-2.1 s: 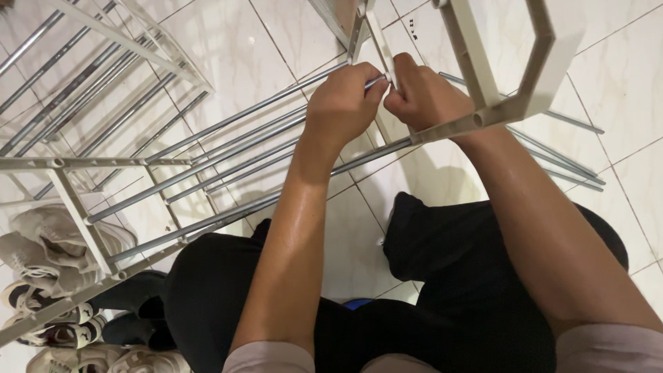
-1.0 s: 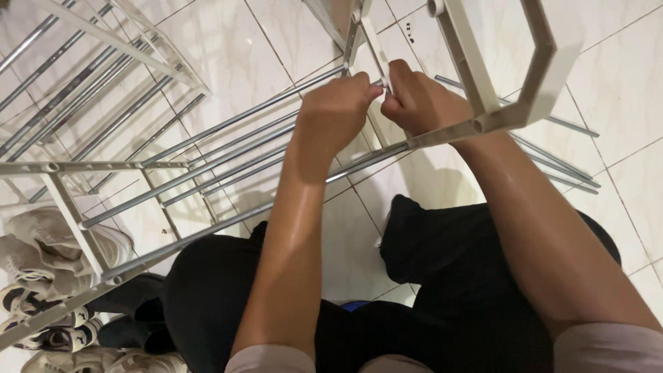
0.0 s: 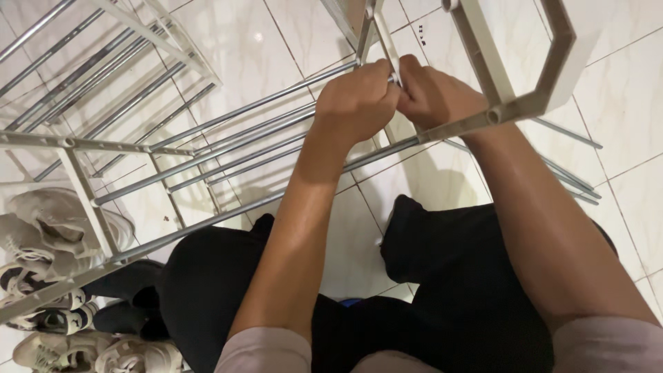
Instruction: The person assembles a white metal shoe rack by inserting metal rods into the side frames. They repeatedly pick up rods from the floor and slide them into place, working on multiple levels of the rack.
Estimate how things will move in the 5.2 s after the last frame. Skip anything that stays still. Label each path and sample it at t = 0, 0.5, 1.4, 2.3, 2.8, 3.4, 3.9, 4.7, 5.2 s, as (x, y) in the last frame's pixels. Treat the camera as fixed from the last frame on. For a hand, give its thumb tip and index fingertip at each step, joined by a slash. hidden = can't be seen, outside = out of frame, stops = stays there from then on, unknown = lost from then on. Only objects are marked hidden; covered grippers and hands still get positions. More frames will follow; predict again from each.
white shoe rack with metal rods: (278, 155) (270, 139) (253, 125) (278, 135) (281, 143) (282, 142) (284, 144) (288, 130) (278, 107)
silver metal rod: (245, 141) (250, 126) (222, 106) (209, 134) (210, 146) (207, 146) (203, 147) (219, 133) (234, 101)
left hand: (385, 84)/(378, 87) (367, 78)/(354, 84) (335, 107)/(320, 82) (110, 232)/(71, 218) (106, 233)/(89, 218) (115, 231)/(101, 218) (119, 231)/(101, 220) (127, 233)/(83, 207) (270, 202)/(258, 192)
right hand: (390, 85)/(413, 82) (409, 78)/(426, 89) (433, 121)/(458, 121) (130, 242)/(113, 219) (111, 239)/(117, 217) (127, 230)/(127, 217) (135, 228)/(144, 219) (137, 224)/(150, 209) (255, 208)/(228, 185)

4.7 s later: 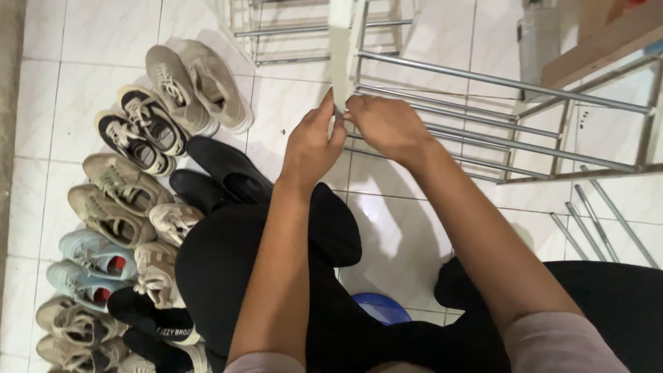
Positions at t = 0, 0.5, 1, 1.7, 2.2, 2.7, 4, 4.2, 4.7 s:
white shoe rack with metal rods: (487, 119) (493, 96) (491, 94) (491, 94) (491, 94) (491, 94) (491, 94) (491, 94) (521, 109)
silver metal rod: (504, 82) (548, 62) (589, 91) (589, 91) (589, 91) (589, 91) (589, 91) (589, 91) (560, 82)
silver metal rod: (576, 247) (576, 247) (576, 247) (576, 247) (563, 269) (559, 248) (612, 133) (579, 97) (532, 120)
left hand: (340, 122)/(334, 82) (434, 168)/(424, 155) (597, 214)/(590, 200) (531, 224)/(533, 220) (527, 217)/(538, 212) (518, 205)/(524, 201) (419, 154)/(407, 140) (349, 68)/(338, 71) (394, 74)/(385, 50)
right hand: (348, 120)/(360, 115) (457, 161)/(462, 129) (625, 232)/(642, 217) (591, 258)/(596, 248) (583, 254)/(585, 245) (584, 244)/(590, 246) (538, 103)/(535, 98) (512, 67)/(507, 62) (477, 75)/(477, 72)

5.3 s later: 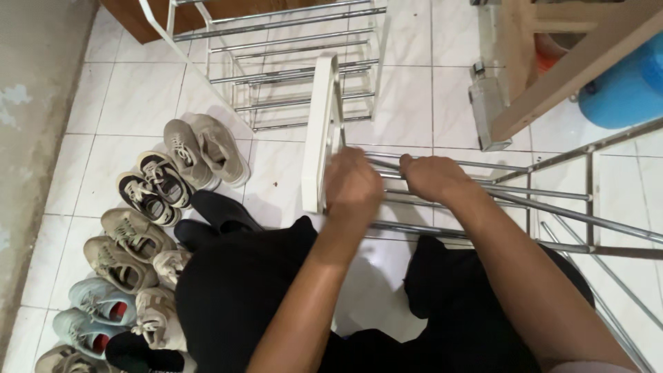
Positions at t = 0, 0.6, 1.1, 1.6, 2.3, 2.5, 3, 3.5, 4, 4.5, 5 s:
white shoe rack with metal rods: (456, 197) (444, 190) (456, 211) (461, 214) (459, 217) (459, 219) (457, 220) (460, 215) (463, 218) stops
silver metal rod: (471, 184) (457, 178) (470, 183) (477, 188) (476, 187) (475, 189) (472, 190) (467, 185) (463, 189) stops
silver metal rod: (508, 197) (495, 169) (493, 156) (491, 162) (490, 153) (490, 156) (489, 155) (480, 149) (474, 152) stops
left hand: (369, 168)/(358, 157) (342, 133)/(325, 103) (346, 136)/(340, 113) (349, 140)/(339, 120) (350, 141)/(340, 118) (349, 143)/(340, 120) (349, 144)/(340, 125) (350, 143)/(339, 123) (349, 148)/(341, 129) (351, 146)/(344, 128) (354, 145)/(347, 134)
right hand: (412, 173)/(411, 169) (394, 130)/(391, 129) (391, 140)/(384, 131) (398, 144)/(385, 131) (397, 144)/(385, 129) (397, 145)/(386, 133) (395, 144)/(384, 134) (375, 137)/(374, 139) (371, 138)/(385, 145) (382, 144)/(389, 133) (373, 133)/(388, 152)

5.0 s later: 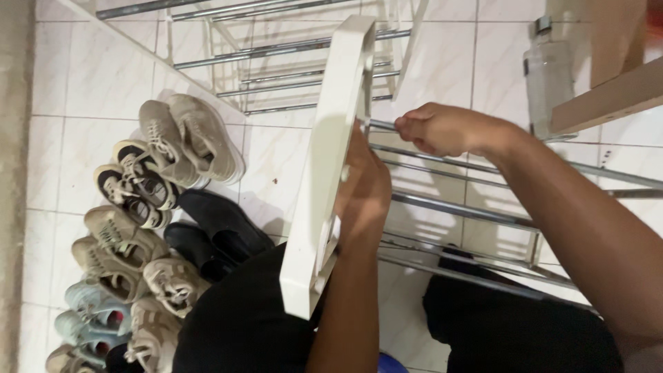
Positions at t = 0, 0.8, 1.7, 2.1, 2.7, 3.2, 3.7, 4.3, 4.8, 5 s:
white shoe rack with metal rods: (502, 218) (500, 212) (502, 212) (493, 204) (514, 218) (518, 220) (507, 219) (510, 224) (496, 203) (504, 201)
silver metal rod: (513, 221) (510, 218) (524, 217) (510, 208) (532, 224) (536, 225) (520, 222) (523, 229) (504, 202) (516, 197)
silver metal rod: (528, 156) (531, 156) (542, 156) (532, 146) (548, 159) (553, 168) (544, 159) (548, 161) (522, 147) (541, 140)
left hand: (365, 143)/(356, 126) (364, 140)/(352, 128) (356, 140)/(340, 111) (352, 138)/(336, 110) (360, 150)/(340, 115) (364, 149)/(345, 114) (356, 151)/(342, 115) (356, 150)/(344, 114) (347, 134)/(317, 102) (397, 147)/(368, 114)
right hand: (390, 122)/(410, 146) (407, 116)/(424, 143) (419, 123)/(442, 147) (403, 135)/(417, 128) (410, 140)/(417, 137) (391, 121)/(401, 140) (409, 142)/(420, 126) (429, 138)/(453, 150) (449, 153)/(464, 119) (521, 187)/(547, 157)

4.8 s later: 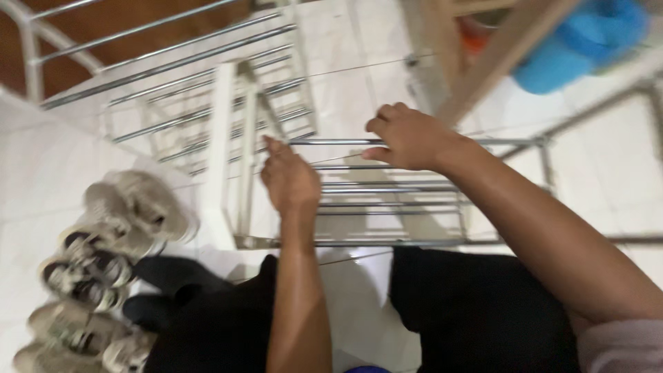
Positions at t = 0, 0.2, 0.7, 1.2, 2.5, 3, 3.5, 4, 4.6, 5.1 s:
white shoe rack with metal rods: (414, 189) (414, 182) (428, 196) (393, 197) (385, 191) (378, 193) (378, 195) (374, 193) stops
silver metal rod: (420, 186) (423, 179) (431, 184) (397, 193) (386, 190) (383, 191) (381, 193) (379, 190) stops
silver metal rod: (416, 142) (429, 136) (442, 146) (423, 149) (402, 143) (403, 142) (398, 143) (395, 141) (393, 135) (387, 137)
left hand: (290, 157)/(262, 136) (331, 160)/(303, 139) (430, 188)/(428, 179) (462, 177)/(476, 152) (520, 166)/(507, 163) (521, 170)/(508, 162) (517, 173)/(497, 168) (516, 168)/(497, 164) (487, 157)/(471, 154) (490, 154)/(475, 152)
right hand: (368, 155)/(374, 130) (423, 170)/(435, 146) (527, 190)/(555, 176) (511, 179)/(547, 162) (535, 145)/(527, 154) (536, 153)/(529, 162) (538, 157)/(532, 168) (519, 171)/(543, 179) (491, 180)/(528, 178) (510, 174)/(522, 171)

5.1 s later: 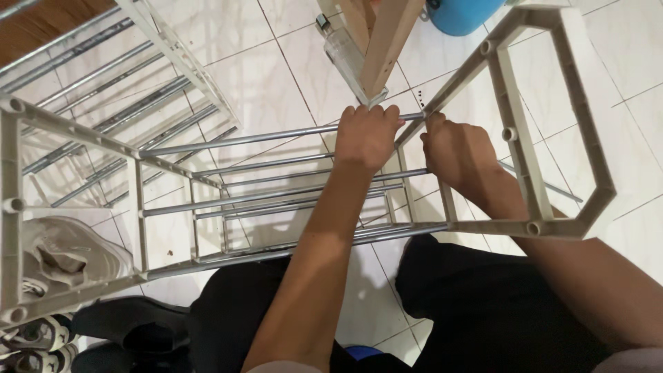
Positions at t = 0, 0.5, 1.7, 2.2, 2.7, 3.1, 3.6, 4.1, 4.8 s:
white shoe rack with metal rods: (290, 192) (292, 186) (302, 172) (285, 175) stops
silver metal rod: (287, 192) (287, 185) (300, 170) (296, 157) stops
silver metal rod: (283, 135) (285, 130) (296, 118) (285, 123) stops
silver metal rod: hidden hidden (563, 225) (563, 225) (563, 225) (563, 225) (563, 225) (568, 231) (524, 306)
left hand: (401, 123)/(387, 125) (403, 119)/(390, 119) (413, 214)/(391, 164) (418, 193)/(406, 167) (433, 269)/(438, 258) (427, 228)/(428, 216) (436, 216)/(450, 191) (437, 214)/(434, 205) (364, 270)/(351, 263)
right hand: (424, 140)/(435, 133) (424, 134)/(436, 125) (443, 221)/(470, 223) (447, 219)/(456, 194) (484, 231)/(494, 226) (491, 228)/(496, 216) (492, 221)/(498, 214) (481, 221)/(487, 216) (427, 270)/(445, 263)

